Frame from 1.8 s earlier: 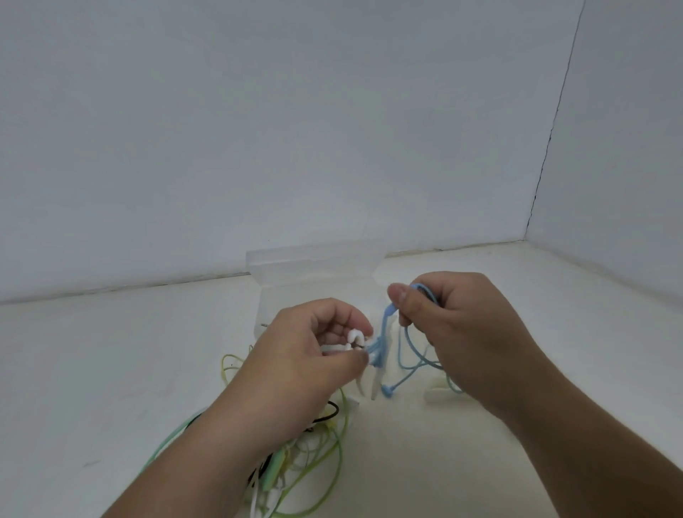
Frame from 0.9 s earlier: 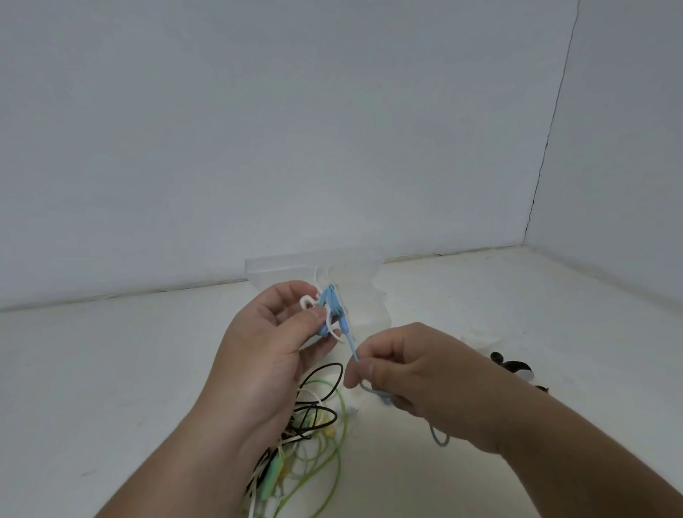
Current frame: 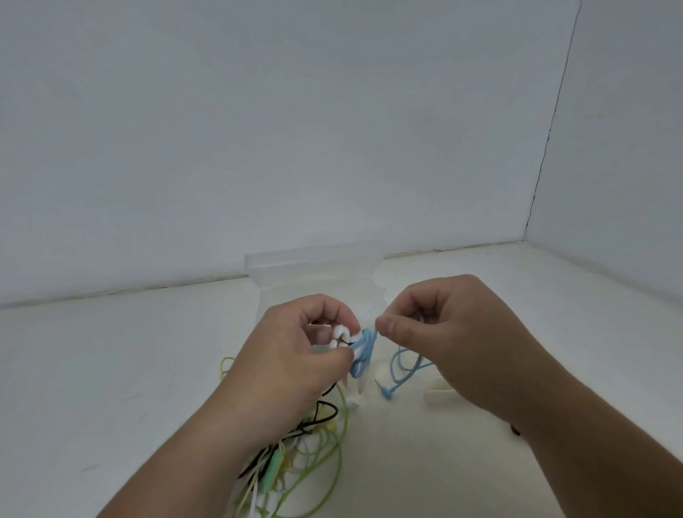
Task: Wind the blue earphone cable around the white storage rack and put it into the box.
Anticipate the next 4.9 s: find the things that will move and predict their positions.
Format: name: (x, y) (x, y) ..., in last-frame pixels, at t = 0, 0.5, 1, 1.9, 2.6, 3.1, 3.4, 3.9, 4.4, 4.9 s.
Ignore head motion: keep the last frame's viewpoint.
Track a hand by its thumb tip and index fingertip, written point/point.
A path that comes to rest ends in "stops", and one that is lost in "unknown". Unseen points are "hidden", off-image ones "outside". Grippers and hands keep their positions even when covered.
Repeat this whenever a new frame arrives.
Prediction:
blue earphone cable: (365, 350) (380, 359) (388, 348) (315, 294) (289, 296) (337, 297) (339, 299) (360, 317) (398, 349) (354, 304)
white cable storage rack: (351, 345) (365, 357) (374, 350) (299, 291) (271, 293) (326, 297) (328, 298) (348, 315) (386, 347) (344, 304)
left hand: (350, 347)/(363, 334) (366, 368)/(374, 343) (381, 369)/(381, 336) (311, 293)/(296, 277) (272, 293)/(262, 284) (328, 301)/(322, 286) (334, 302)/(327, 290) (361, 330)/(356, 317) (386, 364)/(387, 336) (346, 313)/(338, 291)
right hand: (371, 318)/(387, 343) (381, 297)/(400, 321) (388, 285)/(398, 327) (392, 364)/(375, 343) (528, 221)/(514, 256) (357, 350)/(339, 322) (355, 340)/(344, 375) (354, 332)/(352, 370) (407, 281)/(408, 314) (364, 347)/(356, 392)

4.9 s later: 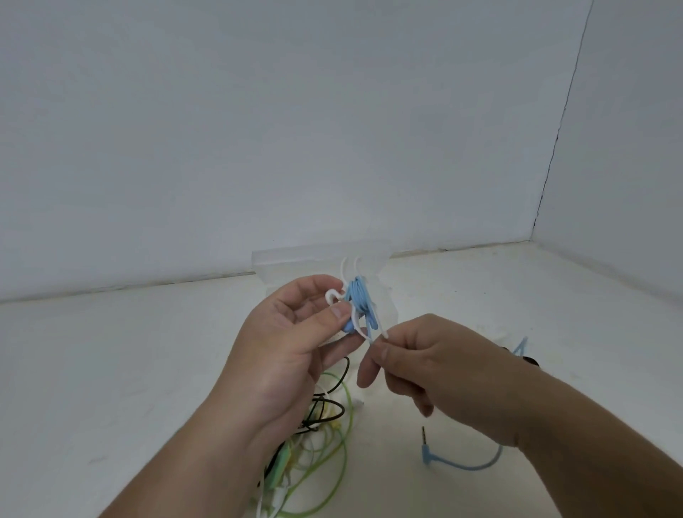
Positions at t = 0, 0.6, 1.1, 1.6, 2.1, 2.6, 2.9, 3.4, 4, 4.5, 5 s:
blue earphone cable: (362, 301) (370, 324) (408, 344) (376, 310) (352, 309) (384, 344) (394, 343) (360, 300) (300, 292) (327, 286) (285, 277)
white cable storage rack: (351, 301) (359, 321) (397, 341) (369, 310) (340, 305) (369, 340) (381, 340) (353, 302) (289, 291) (318, 284) (273, 278)
left hand: (353, 310)/(346, 288) (362, 328)/(364, 312) (393, 352)/(397, 327) (374, 323)/(367, 298) (341, 310)/(342, 294) (370, 339)/(379, 330) (382, 348)/(385, 327) (363, 309)/(348, 287) (286, 288)/(281, 280) (319, 286)/(317, 272) (272, 276)/(264, 268)
right hand: (370, 344)/(362, 389) (374, 317)/(382, 352) (419, 271)/(415, 306) (383, 322)/(379, 371) (364, 339)/(361, 367) (398, 296)/(399, 315) (408, 289)/(397, 317) (376, 330)/(374, 372) (477, 253)/(459, 280) (486, 273)/(470, 242) (390, 343)/(384, 345)

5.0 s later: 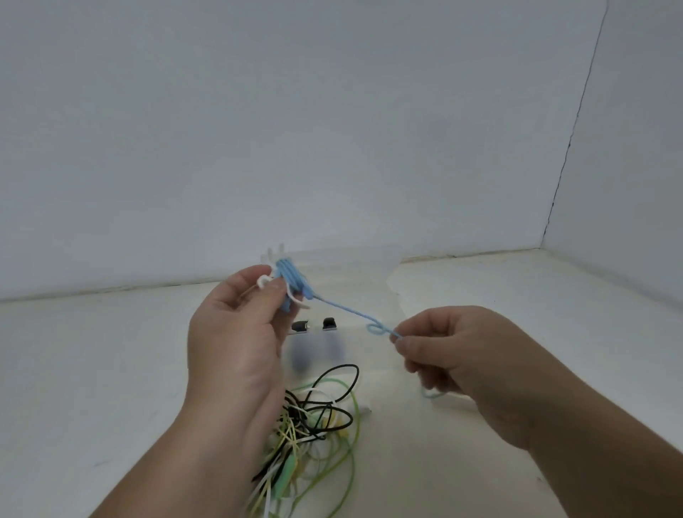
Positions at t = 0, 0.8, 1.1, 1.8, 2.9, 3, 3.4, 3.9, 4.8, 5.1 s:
blue earphone cable: (295, 281) (310, 290) (353, 298) (364, 305) (410, 338) (402, 331) (397, 322) (356, 310) (391, 324) (400, 334)
white cable storage rack: (282, 282) (299, 290) (343, 296) (352, 301) (402, 339) (396, 331) (389, 324) (347, 309) (383, 324) (392, 332)
left hand: (281, 280)/(273, 272) (297, 286)/(293, 274) (347, 296)/(340, 281) (354, 307)/(354, 286) (401, 352)/(404, 323) (394, 341)/(395, 310) (387, 335)/(387, 306) (341, 313)/(340, 295) (378, 330)/(383, 300) (386, 342)/(395, 312)
right hand: (400, 351)/(393, 353) (505, 313)/(498, 259) (377, 350)/(369, 289) (382, 322)/(375, 359) (426, 292)/(419, 340) (413, 300)/(407, 352) (391, 341)/(395, 394) (368, 346)/(369, 385) (388, 313)/(384, 361) (423, 288)/(415, 329)

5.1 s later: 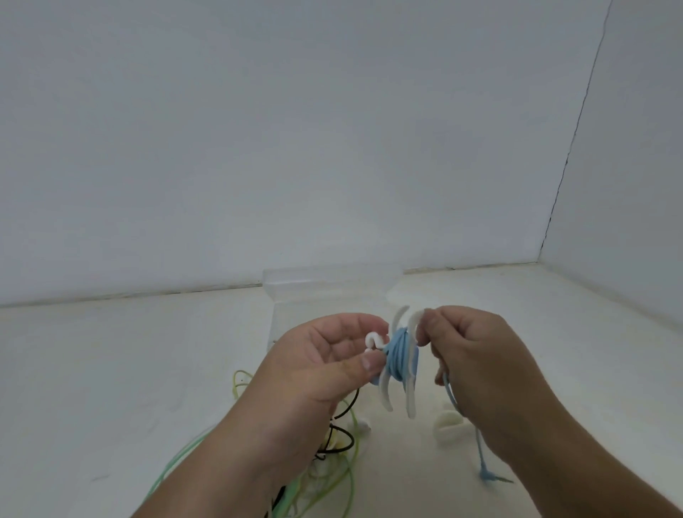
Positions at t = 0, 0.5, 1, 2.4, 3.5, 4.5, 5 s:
blue earphone cable: (400, 355) (423, 383) (414, 355) (331, 321) (386, 335) (403, 379) (380, 333)
white cable storage rack: (393, 355) (414, 384) (408, 360) (322, 320) (379, 337) (392, 378) (372, 335)
left hand: (387, 364)/(396, 334) (414, 390)/(418, 364) (407, 373)/(410, 343) (318, 320)/(313, 306) (383, 347)/(376, 325) (385, 377)/(397, 363) (369, 347)/(371, 321)
right hand: (423, 308)/(414, 349) (442, 295)/(430, 335) (435, 303)/(425, 344) (390, 351)/(371, 383) (389, 357)/(385, 408) (417, 304)/(416, 341) (385, 356)/(372, 400)

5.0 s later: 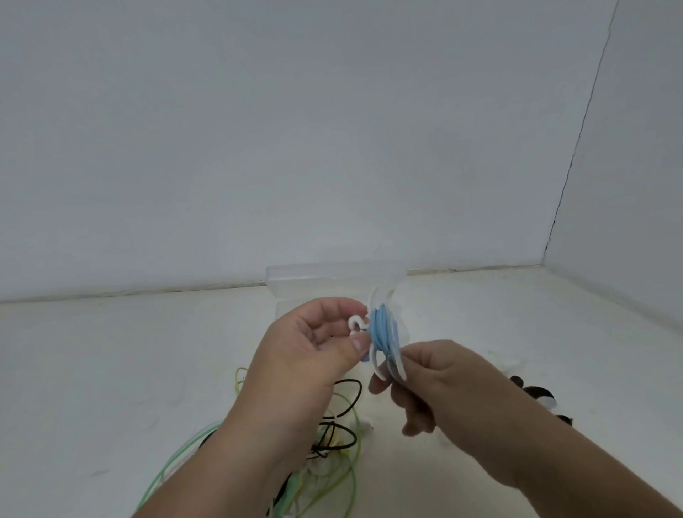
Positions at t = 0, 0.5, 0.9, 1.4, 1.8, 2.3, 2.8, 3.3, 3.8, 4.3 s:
blue earphone cable: (383, 330) (373, 338) (362, 369) (376, 351) (365, 357) (373, 362) (392, 334) (387, 340) stops
white cable storage rack: (376, 331) (360, 331) (371, 352) (368, 345) (369, 347) (380, 341) (390, 325) (385, 332) stops
left hand: (372, 343)/(375, 317) (364, 345)/(369, 323) (379, 355)/(397, 327) (375, 355)/(387, 340) (372, 355)/(380, 344) (383, 361)/(391, 337) (383, 332)/(385, 335) (380, 322)/(375, 330) (371, 330)/(374, 319) (378, 333)/(382, 305)
right hand: (388, 354)/(375, 397) (372, 346)/(375, 399) (370, 335)/(394, 388) (388, 341)/(383, 382) (380, 344)/(417, 381) (366, 347)/(408, 376) (376, 354)/(414, 364) (394, 323)/(395, 304) (393, 320)/(380, 300) (400, 328)/(375, 313)

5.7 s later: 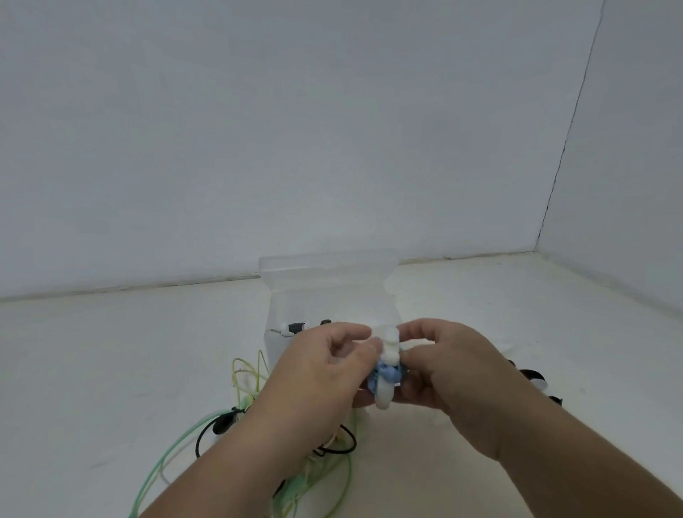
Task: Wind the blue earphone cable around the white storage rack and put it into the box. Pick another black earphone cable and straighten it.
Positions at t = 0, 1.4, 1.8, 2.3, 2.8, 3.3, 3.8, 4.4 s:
blue earphone cable: (386, 374) (346, 328) (344, 339) stops
white cable storage rack: (386, 364) (340, 330) stops
black earphone cable: (336, 441) (336, 441) (336, 441) (327, 397) (313, 403) (289, 440) (375, 324) (285, 336)
tangled bunch of green, yellow and white earphones: (314, 470) (314, 470) (314, 470) (304, 458) (279, 429) (266, 473) (282, 418) (245, 380)
left hand: (379, 343)/(382, 333) (347, 316)/(343, 318) (335, 290)/(359, 299) (330, 379)/(338, 338) (173, 349)/(208, 320) (335, 337)/(327, 291) (313, 389)/(322, 366) (196, 274)/(219, 294)
right hand: (397, 360)/(382, 344) (392, 361)/(382, 310) (399, 343)/(368, 339) (384, 330)/(363, 315) (437, 304)/(432, 287) (372, 322)/(375, 386) (519, 254)/(455, 249) (398, 418)/(432, 426)

